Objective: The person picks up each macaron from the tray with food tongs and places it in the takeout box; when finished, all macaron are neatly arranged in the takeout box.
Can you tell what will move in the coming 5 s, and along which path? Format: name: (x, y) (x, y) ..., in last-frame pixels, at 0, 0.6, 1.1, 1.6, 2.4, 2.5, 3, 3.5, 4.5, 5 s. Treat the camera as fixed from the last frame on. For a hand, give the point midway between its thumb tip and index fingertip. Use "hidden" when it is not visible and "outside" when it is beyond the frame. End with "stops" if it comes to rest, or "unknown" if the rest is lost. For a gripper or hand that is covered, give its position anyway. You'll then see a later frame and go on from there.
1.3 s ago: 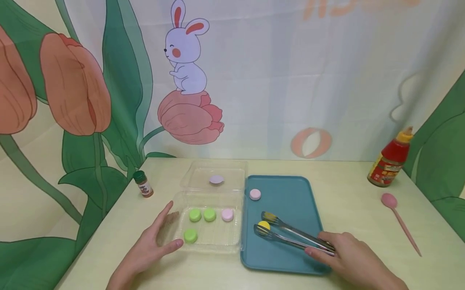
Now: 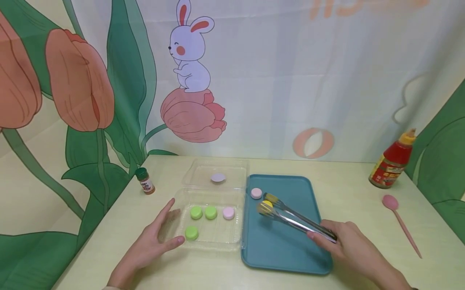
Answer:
metal food tongs: (296, 219) (267, 214) (240, 228) (234, 230) (234, 232) (234, 232) (234, 225) (265, 185) (290, 189) (287, 199)
yellow macaron: (267, 206) (235, 204) (210, 225) (207, 229) stops
right hand: (306, 231) (281, 224) (258, 232) (246, 232) (244, 234) (243, 233) (251, 231) (273, 198) (295, 193) (290, 201)

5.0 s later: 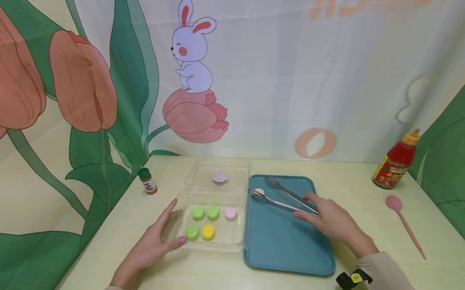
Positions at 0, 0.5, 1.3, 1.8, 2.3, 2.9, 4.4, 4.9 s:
metal food tongs: (289, 199) (287, 201) (285, 201) (287, 188) (266, 211) (255, 228) (252, 226) (280, 196)
pink macaron: (259, 193) (259, 193) (261, 192) (263, 177) (237, 201) (228, 223) (229, 235) (229, 235)
right hand: (292, 202) (289, 204) (290, 208) (295, 201) (276, 217) (272, 231) (266, 229) (289, 206)

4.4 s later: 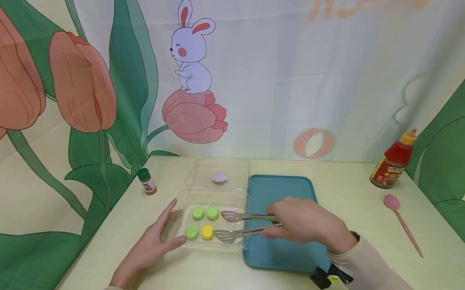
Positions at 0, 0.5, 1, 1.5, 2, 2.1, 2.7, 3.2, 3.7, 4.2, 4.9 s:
metal food tongs: (252, 225) (278, 195) (340, 171) (363, 182) (355, 200) (354, 203) (351, 211) stops
left hand: (186, 212) (186, 211) (186, 212) (186, 212) (186, 212) (186, 212) (186, 211) (186, 211) (184, 209) (179, 191) (188, 187)
right hand: (266, 228) (288, 206) (332, 186) (351, 196) (347, 210) (347, 212) (347, 214) (344, 205) (334, 192) (298, 177) (252, 181)

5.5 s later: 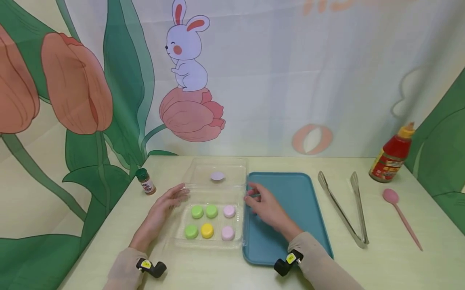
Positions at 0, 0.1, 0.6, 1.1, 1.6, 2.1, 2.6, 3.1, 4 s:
clear plastic takeout box with hinged lid: (213, 203) (213, 202) (211, 196) (206, 215) stops
left hand: (185, 188) (186, 188) (184, 187) (178, 185) (180, 190) (180, 189) (171, 194) (169, 216) (171, 217)
right hand: (245, 186) (246, 186) (245, 185) (246, 188) (242, 196) (240, 215) (239, 215) (239, 216) (239, 220)

